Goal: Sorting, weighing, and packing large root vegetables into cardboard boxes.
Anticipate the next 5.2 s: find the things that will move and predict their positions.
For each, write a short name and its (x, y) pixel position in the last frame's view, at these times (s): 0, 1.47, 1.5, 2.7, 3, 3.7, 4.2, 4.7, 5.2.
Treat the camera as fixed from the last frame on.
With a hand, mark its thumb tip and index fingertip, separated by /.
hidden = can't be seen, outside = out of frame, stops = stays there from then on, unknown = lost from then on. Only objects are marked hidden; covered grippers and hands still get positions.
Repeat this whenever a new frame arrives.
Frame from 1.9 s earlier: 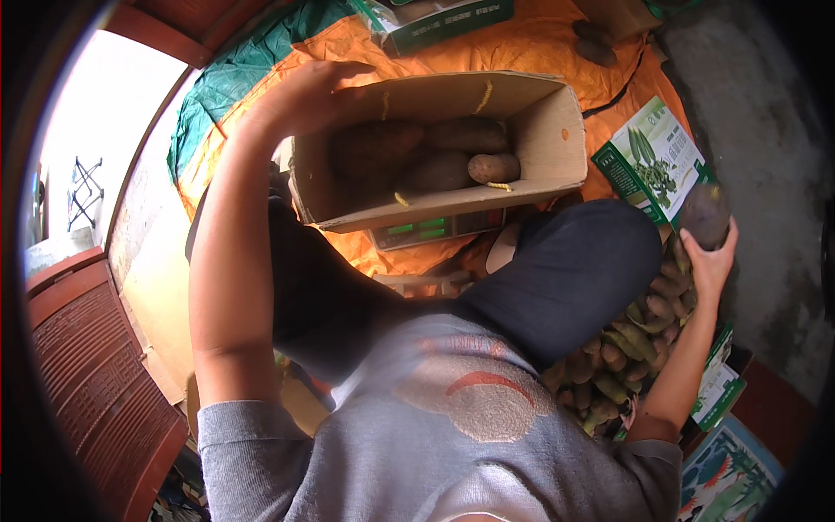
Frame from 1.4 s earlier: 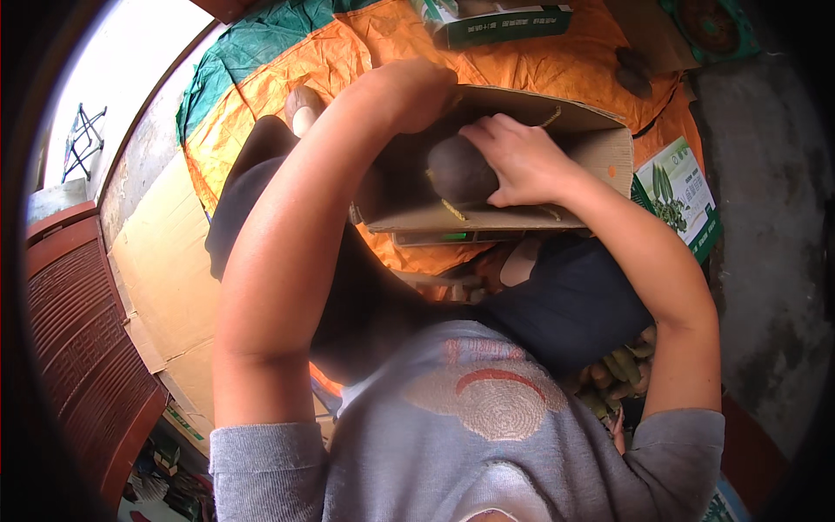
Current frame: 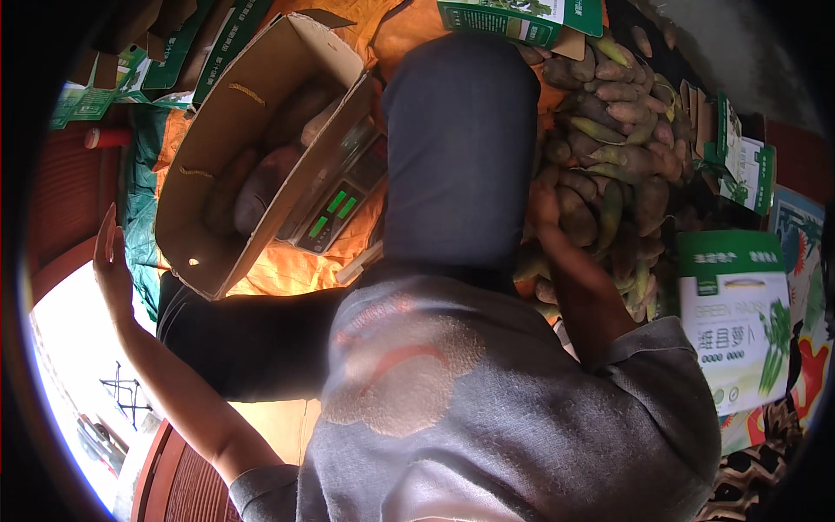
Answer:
open cardboard box with yellow rope handles: (265, 154) (265, 154) (265, 154) (254, 169) (263, 160) stops
left hand: (118, 229)/(115, 204) (164, 205)/(162, 180) (165, 201)/(163, 177) (160, 210)/(160, 190) (164, 204)/(164, 182) (145, 215)/(140, 191) (126, 249)/(120, 229) (121, 210)/(117, 190) (117, 211)/(112, 190)
right hand: (524, 201)/(528, 191) (539, 121)/(553, 98) (540, 108)/(552, 85) (284, 118)/(258, 101) outside (563, 115)/(563, 114) (602, 142)/(604, 125) (273, 122)/(249, 89) (298, 134)/(259, 109)

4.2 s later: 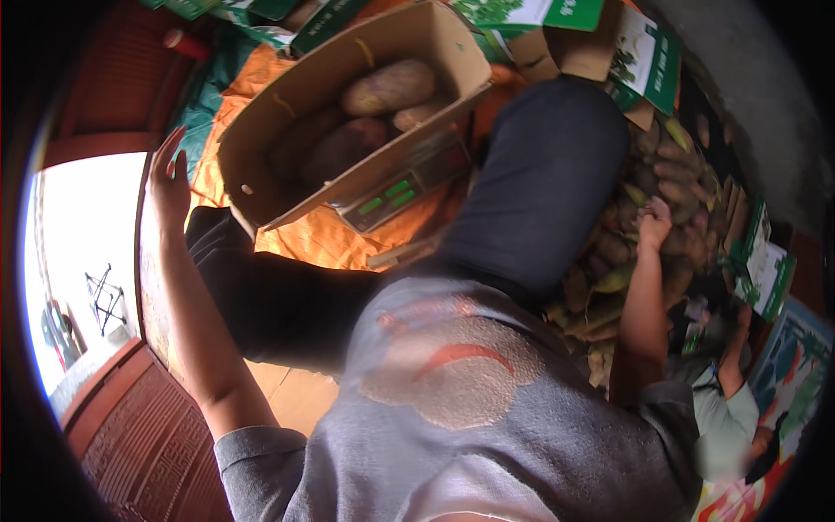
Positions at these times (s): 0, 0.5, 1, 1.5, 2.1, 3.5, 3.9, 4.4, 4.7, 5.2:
large pale brown root vegetable: (389, 87) (384, 87) (384, 98) (708, 80) (612, 264) (612, 228) hidden hidden hidden hidden
long green root vegetable: hidden hidden hidden hidden hidden hidden (663, 225) outside (360, 106) (369, 94)
left hand: (181, 150)/(183, 127) (199, 105)/(203, 83) (197, 102)/(200, 79) (190, 122)/(196, 101) (187, 142)/(192, 124) (180, 149)/(186, 133) (198, 123)/(204, 105) (216, 125)/(222, 106) (231, 134)/(238, 112) (231, 137)/(237, 118)
right hand: (648, 209)/(653, 194) (389, 88)/(373, 50) (396, 110)/(365, 74) (688, 91)/(719, 63) (617, 247)/(638, 258) (613, 259)/(624, 277) (668, 224)/(665, 217) outside (367, 123)/(342, 91) (371, 96)/(355, 64)

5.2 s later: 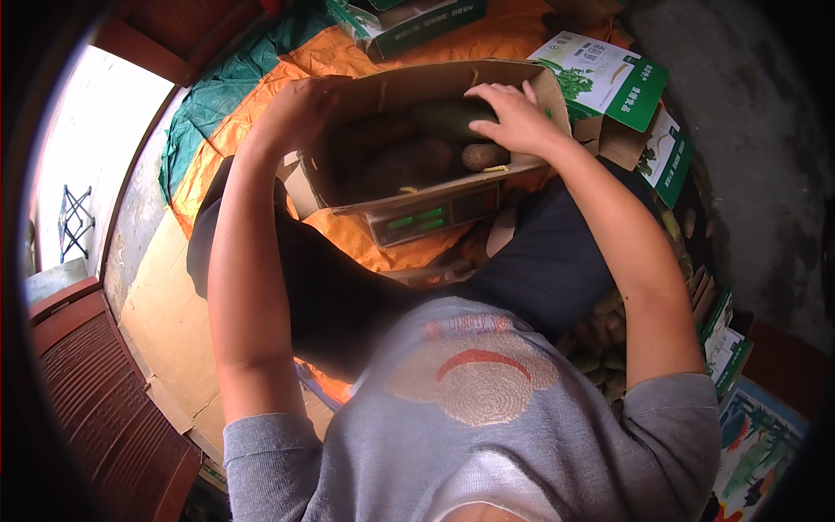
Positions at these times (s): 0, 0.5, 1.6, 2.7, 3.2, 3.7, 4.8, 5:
open cardboard box with yellow rope handles: (431, 137) (440, 141) (437, 136) (193, 406) (279, 437) (305, 399) stops
green and white printed radish box: (600, 86) (600, 86) (600, 86) (600, 86) (600, 86) (600, 86) (582, 73) (609, 64)
left hand: (335, 99)/(345, 83) (291, 82)/(301, 44) (358, 80)/(355, 86) (155, 404)/(152, 403) (234, 458)/(233, 451) (158, 314)/(148, 288) (350, 74)/(350, 46) (357, 76)/(358, 49)
right hand: (477, 126)/(473, 91) (651, 121)/(649, 114) (547, 151)/(548, 151) (261, 348)/(264, 346) (248, 338)/(224, 341) (692, 146)/(699, 140) (633, 51)/(632, 50) (678, 49)/(674, 44)

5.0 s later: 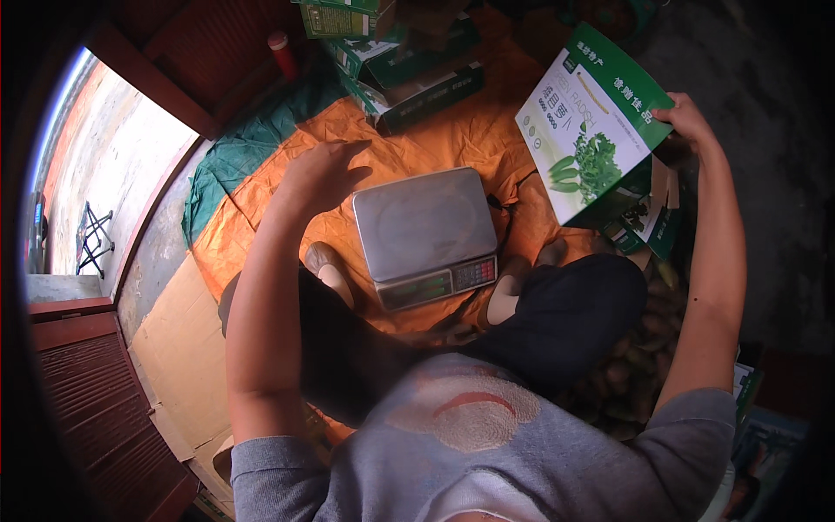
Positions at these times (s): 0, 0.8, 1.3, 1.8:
green and white printed radish box: (594, 130) (431, 189) (433, 194) (438, 190)
left hand: (363, 170)/(364, 143) (316, 124)/(308, 107) (322, 140)/(326, 136) (327, 142)/(327, 131)
right hand: (654, 108)/(650, 102) (580, 187)/(554, 176) (577, 221)/(559, 214) (577, 222)/(565, 215)

